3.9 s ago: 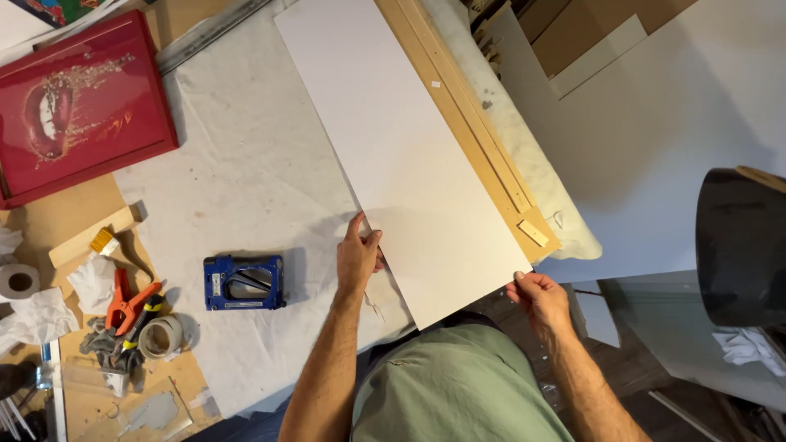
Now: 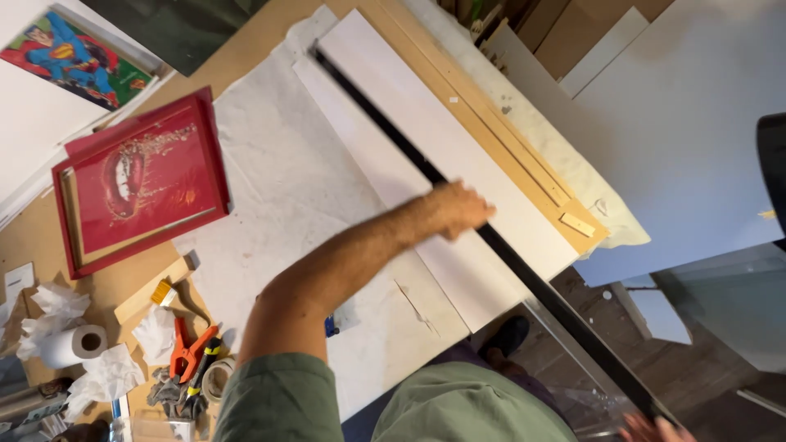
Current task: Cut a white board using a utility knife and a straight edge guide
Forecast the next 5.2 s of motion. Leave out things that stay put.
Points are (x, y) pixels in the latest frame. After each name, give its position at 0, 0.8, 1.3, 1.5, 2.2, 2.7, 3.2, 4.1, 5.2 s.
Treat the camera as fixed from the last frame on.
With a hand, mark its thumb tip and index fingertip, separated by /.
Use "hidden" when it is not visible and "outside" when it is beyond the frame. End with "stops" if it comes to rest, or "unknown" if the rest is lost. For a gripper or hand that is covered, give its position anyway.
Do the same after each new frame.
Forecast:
long black straight edge: (489, 233) (443, 160) (459, 160) (454, 153) (454, 153) (454, 153) (454, 153) (454, 153) (462, 121)
yellow and black utility knife: (201, 372) (201, 372) (201, 372) (207, 355) (230, 286) (386, 258) stops
orange spring clamp: (185, 352) (185, 352) (185, 352) (185, 352) (202, 274) (198, 291) (202, 281) (540, 266) (580, 297)
left hand: (455, 229)/(490, 211) (399, 337)/(405, 326) (222, 335)/(211, 330) (213, 334)/(208, 334) (229, 279)/(223, 270) (293, 251)/(281, 241) (203, 296)/(189, 279) (524, 291)/(548, 276) (471, 181)/(464, 158)

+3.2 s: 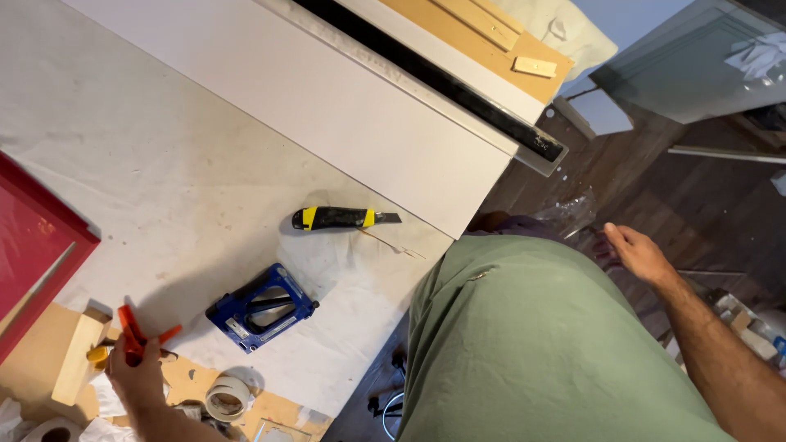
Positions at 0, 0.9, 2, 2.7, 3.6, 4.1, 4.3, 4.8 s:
long black straight edge: (356, 31) (356, 31) outside outside outside outside outside outside
orange spring clamp: (139, 341) (556, 177) (577, 165) (562, 182) stops
left hand: (155, 343)/(125, 333) (531, 204)/(562, 179) (398, 66)/(377, 37) (406, 64)/(377, 40) (404, 70)/(374, 41) (403, 69)/(373, 40) (402, 67)/(371, 39) (413, 62)/(377, 35)
right hand: (608, 224)/(605, 245) (561, 166)/(487, 172) (570, 138)/(559, 146) (556, 132)/(548, 143) (560, 136)/(549, 156) (558, 135)/(548, 156) (558, 135)/(548, 154) (555, 136)/(542, 145)

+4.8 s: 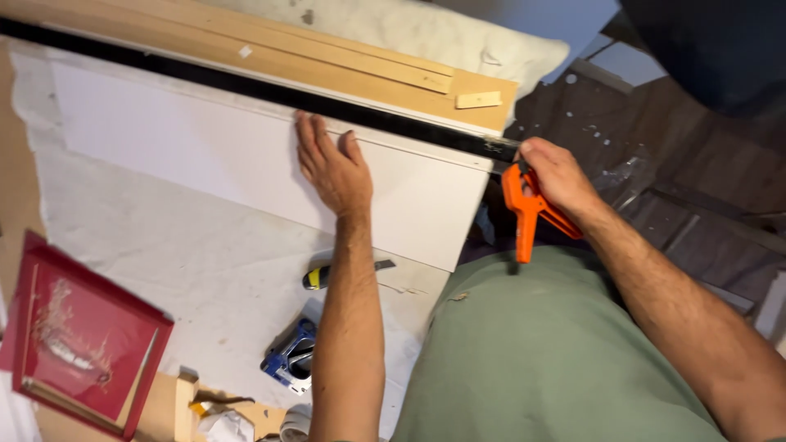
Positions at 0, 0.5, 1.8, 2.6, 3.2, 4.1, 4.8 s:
orange spring clamp: (528, 205) (524, 202) (508, 200) (550, 247) (597, 225) (504, 160) (501, 157)
right hand: (525, 149)/(515, 160) (523, 145)/(513, 160) (508, 139)/(498, 157) (516, 237)/(526, 219) (598, 260)/(569, 242) (509, 185)/(517, 177) (502, 183)/(512, 175)

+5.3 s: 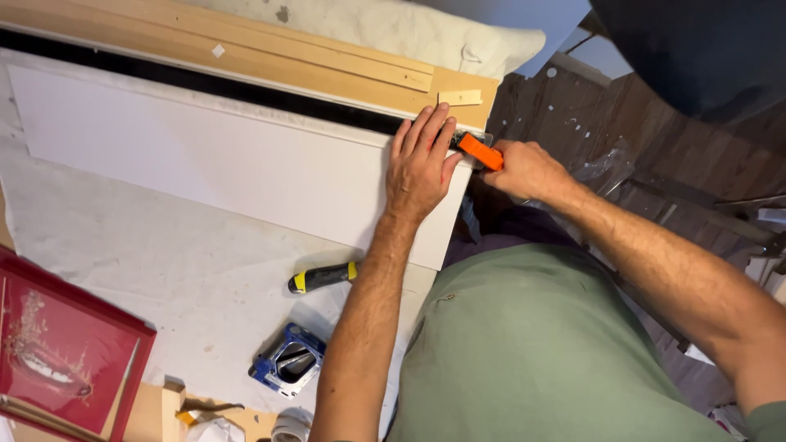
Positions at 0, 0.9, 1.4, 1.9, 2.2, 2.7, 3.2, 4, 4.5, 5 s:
yellow and black utility knife: (329, 276) (329, 276) (329, 276) (329, 276) (275, 307) (385, 217) (429, 173) (395, 176) (389, 179) (360, 164)
orange spring clamp: (484, 152) (481, 151) (482, 152) (500, 158) stops
left hand: (464, 152)/(453, 119) (462, 150)/(459, 121) (463, 150)/(459, 121) (332, 295)/(321, 258) (321, 282)/(302, 268) (269, 179)/(249, 171) (119, 58)/(77, 67) (121, 60)/(75, 69) (132, 57)/(85, 66) (127, 64)/(133, 86)
right hand: (485, 178)/(493, 162) (482, 175)/(492, 164) (481, 176)/(493, 163) (516, 187)/(522, 171) (429, 258)/(423, 239) (405, 220)/(415, 214) (444, 187)/(450, 182) (417, 192)/(423, 183) (415, 201)/(422, 192) (392, 226)/(420, 216)

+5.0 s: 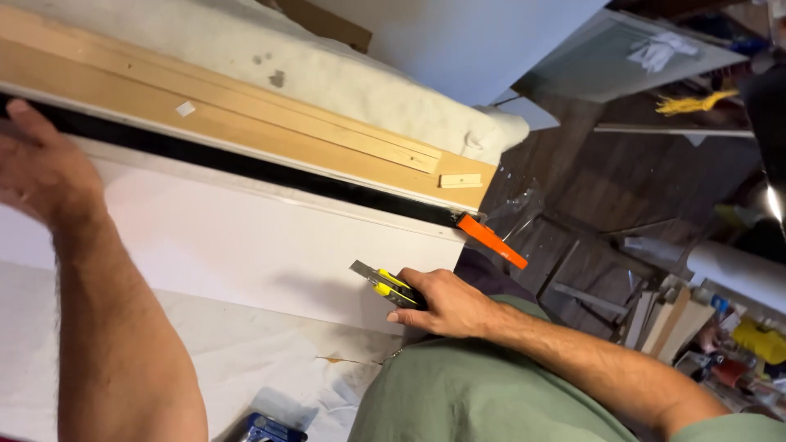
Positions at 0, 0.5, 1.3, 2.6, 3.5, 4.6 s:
yellow and black utility knife: (395, 289) (396, 276) (228, 148) outside outside outside
right hand: (389, 318)/(411, 299) (388, 305)/(405, 285) (263, 170)/(256, 121) outside outside outside

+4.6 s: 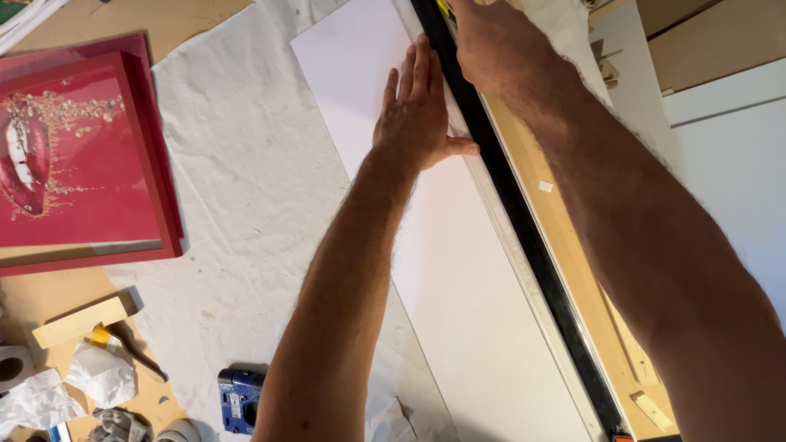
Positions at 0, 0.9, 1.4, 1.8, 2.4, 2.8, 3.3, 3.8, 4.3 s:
yellow and black utility knife: (447, 10) (517, 131) (551, 212) (566, 263) (585, 314) (595, 344) (601, 370) (614, 405) (634, 436)
right hand: (486, 47)/outside (538, 172)/(518, 125) (566, 254)/(556, 208) (600, 306)/(577, 264) (641, 396)/(595, 324) (654, 395)/(630, 371) (676, 439)/(619, 394) outside/(635, 434) outside

